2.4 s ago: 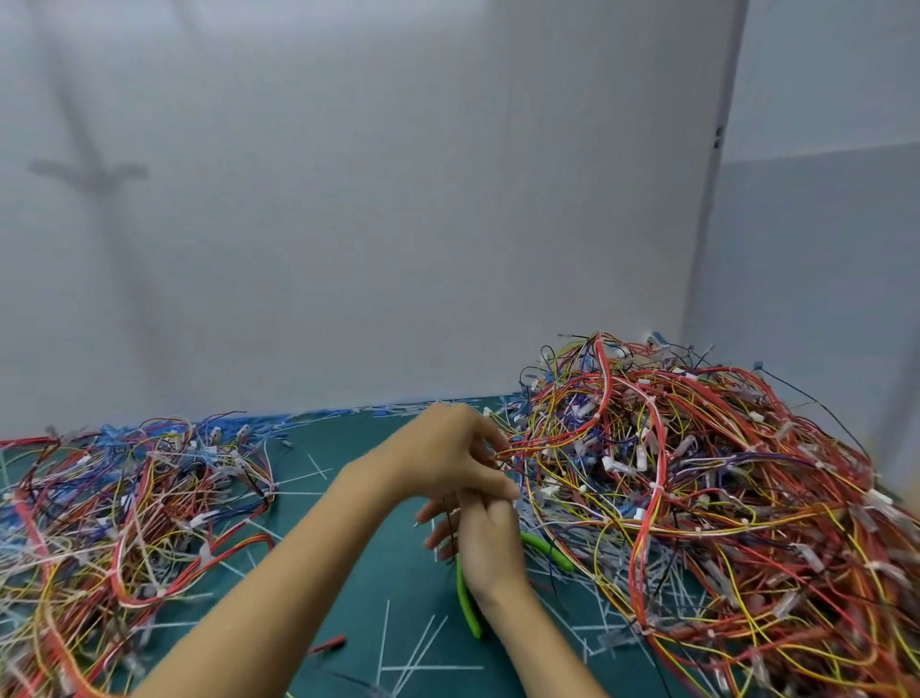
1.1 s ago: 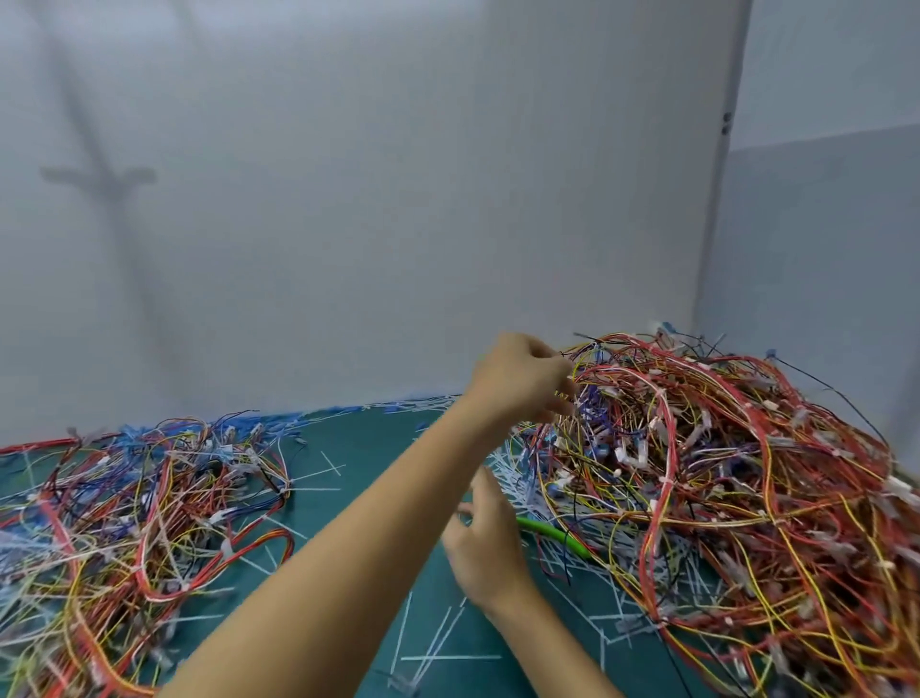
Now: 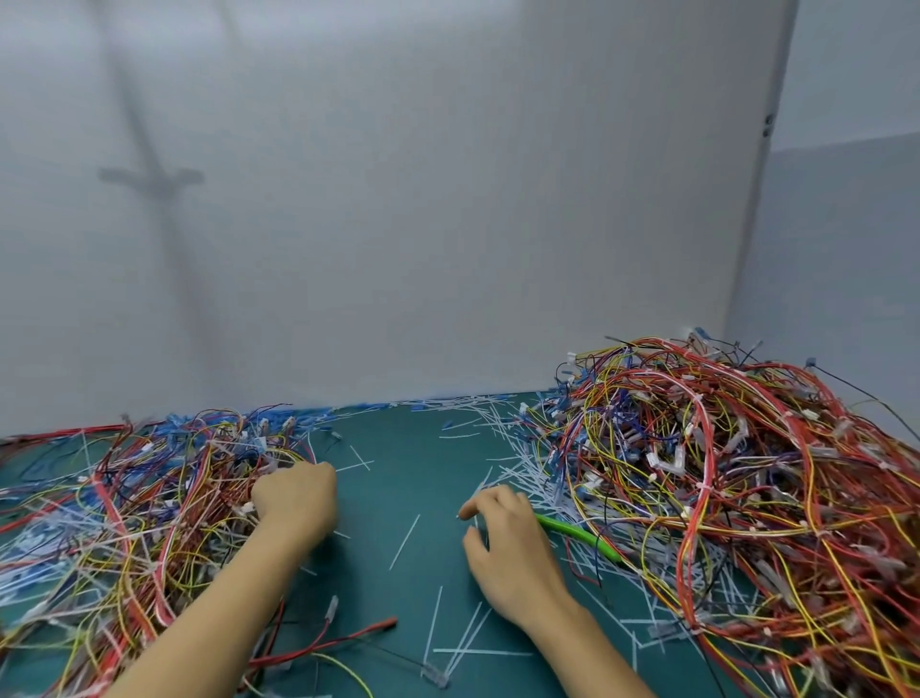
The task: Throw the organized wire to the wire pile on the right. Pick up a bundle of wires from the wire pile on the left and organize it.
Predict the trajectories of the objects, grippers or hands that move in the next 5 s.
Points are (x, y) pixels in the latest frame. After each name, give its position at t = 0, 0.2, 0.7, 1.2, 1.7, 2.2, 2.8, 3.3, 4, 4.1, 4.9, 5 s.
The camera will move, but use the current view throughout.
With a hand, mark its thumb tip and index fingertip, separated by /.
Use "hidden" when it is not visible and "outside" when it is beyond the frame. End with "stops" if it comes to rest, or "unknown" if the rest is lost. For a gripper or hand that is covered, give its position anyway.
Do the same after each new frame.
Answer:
multicolored wire harness with blue connectors: (237, 525) (239, 526) (303, 530) (395, 554) (410, 552) (412, 573) (420, 557) (420, 559) (406, 568) stops
left hand: (309, 492)/(312, 480) (328, 492)/(316, 480) (391, 436)/(379, 462) (375, 415)/(403, 464) (302, 495)/(311, 472) (302, 457)/(301, 454) (312, 480)/(314, 476) (319, 461)/(323, 458) (301, 441)/(309, 444) (301, 440)/(308, 440) (289, 438)/(292, 431) (275, 434)/(281, 433)
right hand: (471, 514)/(458, 503) (470, 514)/(457, 504) (437, 482)/(418, 487) (418, 490)/(412, 487) (451, 475)/(451, 469) (415, 520)/(414, 533) (455, 476)/(449, 491) (442, 486)/(437, 495) (411, 499)/(410, 510) stops

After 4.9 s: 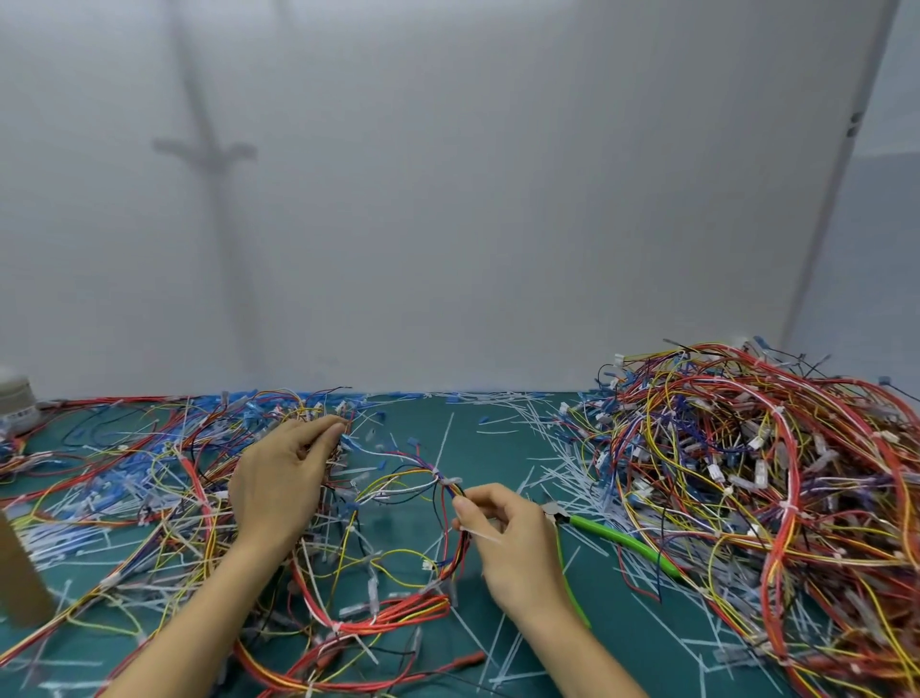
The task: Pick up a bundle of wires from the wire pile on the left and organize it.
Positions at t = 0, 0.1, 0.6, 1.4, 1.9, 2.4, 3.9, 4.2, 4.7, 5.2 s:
multicolored wire harness with blue connectors: (448, 564) (450, 564) (483, 507) (483, 489) (483, 475) (454, 467) (526, 444) (580, 441) (591, 424) (554, 429)
red and yellow wire harness: (338, 628) (338, 628) (338, 628) (253, 601) (358, 595) (358, 595) (344, 431) (351, 547) (306, 584) (303, 595)
left hand: (337, 422)/(340, 415) (324, 417)/(328, 416) (368, 448)/(372, 423) (307, 503)/(282, 523) (467, 496)/(439, 527) (411, 522)/(388, 539) (370, 366)/(364, 399) (385, 501)/(356, 503) (340, 504)/(330, 501) (408, 454)/(408, 442)
right hand: (454, 500)/(451, 511) (458, 497)/(456, 506) (561, 436)/(550, 437) (660, 422)/(653, 423) (592, 417)/(590, 418) (517, 421)/(511, 388) (559, 425)/(536, 445) (598, 427)/(585, 431) (599, 426)/(581, 425) (552, 437)/(528, 448)

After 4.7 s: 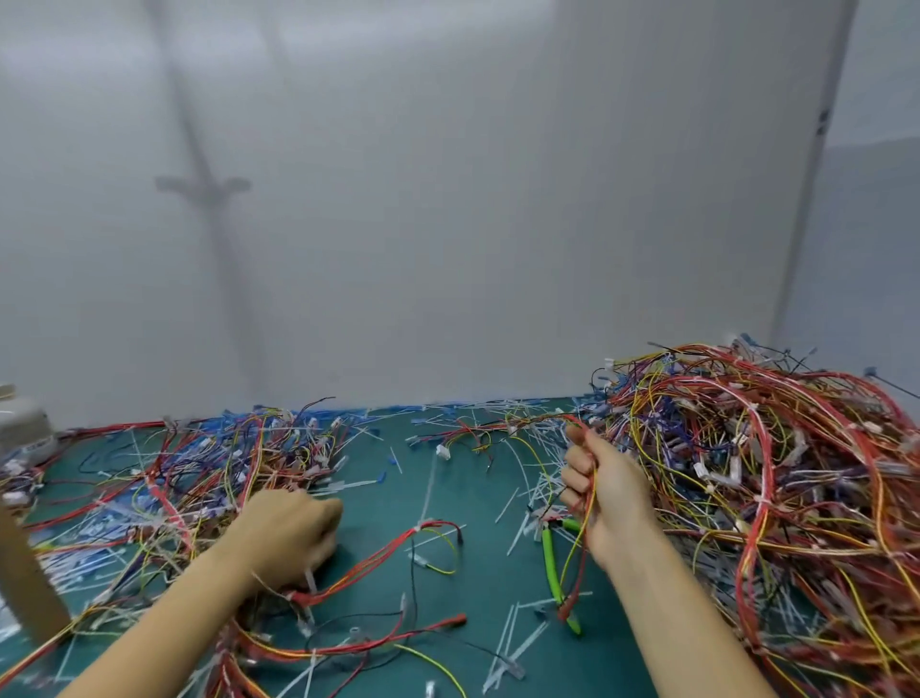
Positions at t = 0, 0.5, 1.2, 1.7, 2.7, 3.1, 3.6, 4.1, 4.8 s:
multicolored wire harness with blue connectors: (575, 429) (539, 435) (529, 440) (506, 444) (509, 485) (510, 506) (490, 478) (495, 489) (497, 501)
red and yellow wire harness: (309, 596) (307, 606) (231, 629) (242, 637) stops
left hand: (340, 517)/(331, 514) (404, 466)/(403, 454) (283, 548)/(278, 523) (407, 437)/(412, 434) (498, 500)/(517, 476) (437, 448)/(461, 469) (479, 463)/(470, 429) (494, 480)/(507, 443) (415, 438)/(441, 448)
right hand: (584, 430)/(564, 431) (538, 443)/(515, 455) (529, 459)/(510, 470) (502, 454)/(489, 481) (531, 441)/(545, 443) (496, 478)/(506, 471) (512, 522)/(493, 525) (513, 439)/(504, 419) (549, 437)/(532, 429)

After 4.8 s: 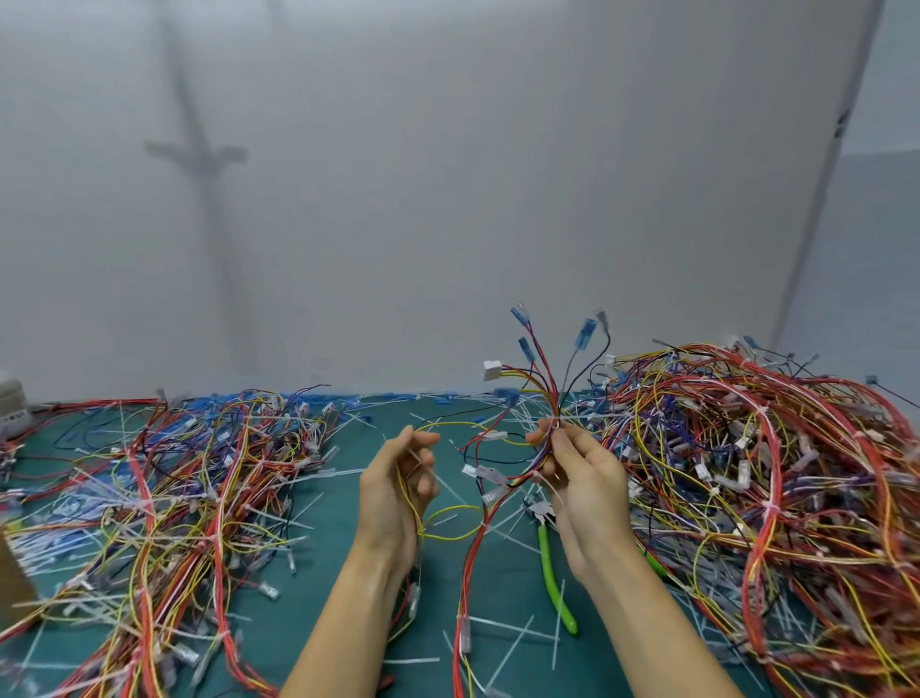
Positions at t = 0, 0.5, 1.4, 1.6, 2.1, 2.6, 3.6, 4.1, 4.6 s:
multicolored wire harness with blue connectors: (496, 496) (503, 491) (498, 504) (484, 492) (472, 488) (505, 483) (466, 420) (488, 389) (477, 403)
left hand: (414, 428)/(441, 439) (421, 444)/(447, 451) (519, 490)/(512, 481) (489, 464)/(491, 452) (465, 445)/(463, 428) (492, 455)/(519, 496) (411, 425)/(426, 417) (392, 421)/(431, 418) (384, 420)/(415, 415)
right hand: (552, 432)/(535, 423) (561, 427)/(548, 413) (525, 433)/(526, 405) (511, 445)/(510, 405) (472, 491)/(466, 482) (502, 454)/(496, 429) (489, 468)/(483, 455) (532, 441)/(531, 423) (523, 453)/(515, 440)

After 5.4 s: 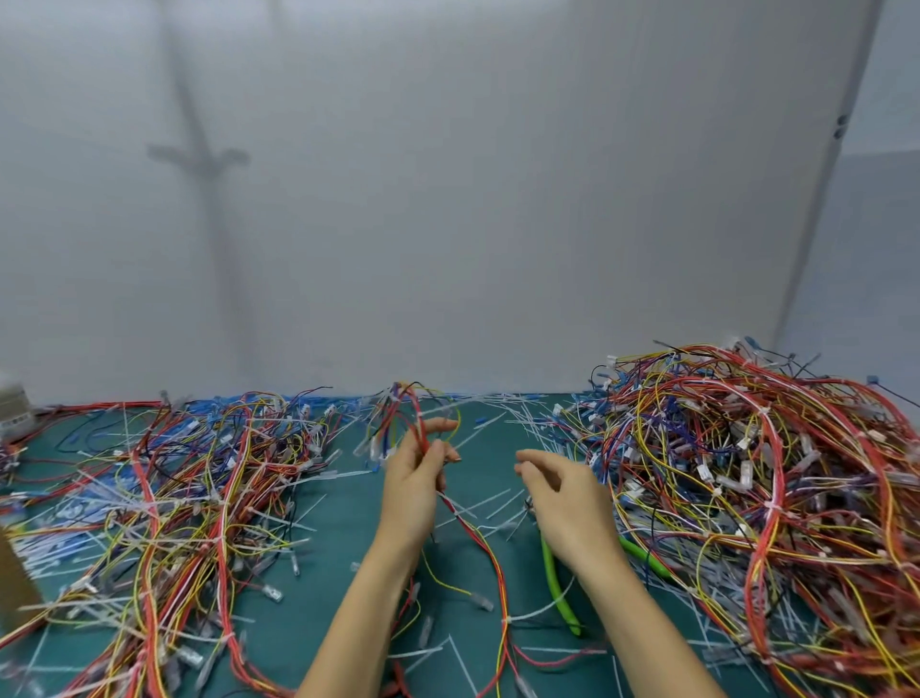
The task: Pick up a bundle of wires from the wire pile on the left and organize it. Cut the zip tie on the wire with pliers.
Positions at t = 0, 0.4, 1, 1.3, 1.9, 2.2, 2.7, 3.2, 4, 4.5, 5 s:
multicolored wire harness with blue connectors: (438, 489) (476, 481) (483, 468) (481, 478) (452, 485) (461, 494) (457, 486) stops
green-handled cutting pliers: (549, 556) (549, 556) (549, 556) (549, 556) (549, 556) (551, 545) (543, 431) (567, 453) (529, 450) (555, 460) (509, 481)
left hand: (438, 441)/(454, 423) (475, 483)/(491, 472) (455, 446)/(473, 441) (500, 435)/(500, 429) (437, 420)/(446, 422) (465, 439)/(473, 445) (455, 444)/(464, 449) (454, 443)/(462, 437) stops
right hand: (524, 462)/(515, 450) (512, 436)/(510, 431) (548, 426)/(539, 419) (512, 443)/(494, 447) (574, 479)/(562, 470) (587, 514)/(579, 507) (560, 436)/(558, 410) (537, 432)/(516, 448) (502, 453)/(522, 465) (529, 434)/(538, 444) (485, 462)/(489, 498)

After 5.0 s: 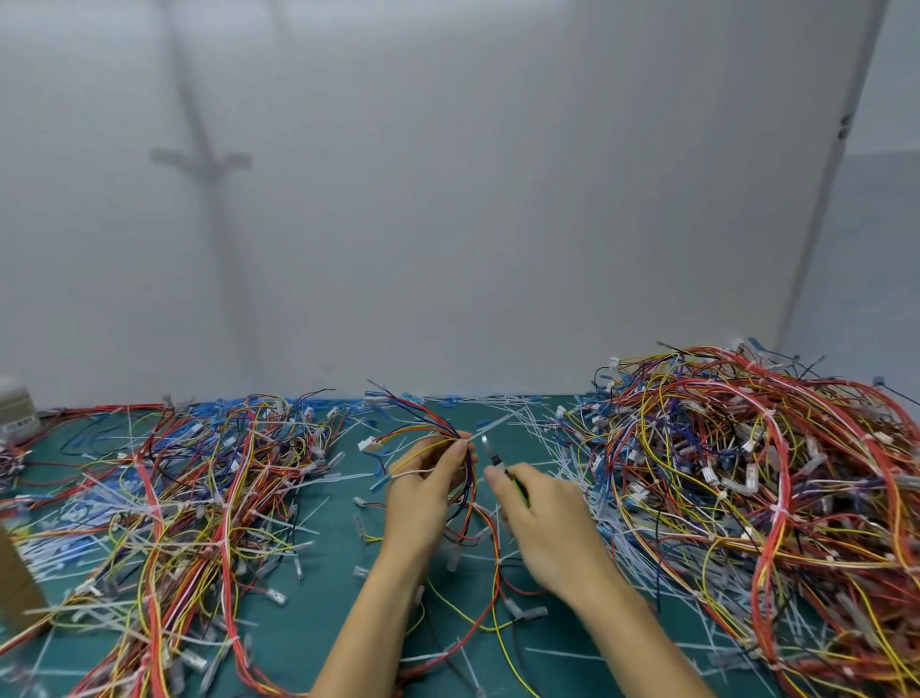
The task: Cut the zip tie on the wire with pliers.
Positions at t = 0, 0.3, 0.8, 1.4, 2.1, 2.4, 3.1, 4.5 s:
multicolored wire harness with blue connectors: (463, 489) (465, 489) (468, 491) (463, 487) (486, 482) (497, 477) (460, 479) (462, 482)
green-handled cutting pliers: (515, 485) (510, 489) (511, 492) (527, 475) (539, 479) (553, 474) (523, 479) (515, 479)
left hand: (462, 445)/(469, 436) (465, 445)/(473, 435) (474, 448)/(484, 443) (460, 440)/(470, 438) (470, 437)/(500, 451) (504, 478)/(509, 465) (454, 441)/(469, 438) (464, 441)/(472, 451)
right hand: (489, 464)/(493, 501) (489, 469)/(501, 507) (489, 470)/(503, 512) (503, 455)/(511, 501) (494, 471)/(498, 471) (505, 457)/(513, 459) (514, 451)/(500, 501) (507, 456)/(499, 510)

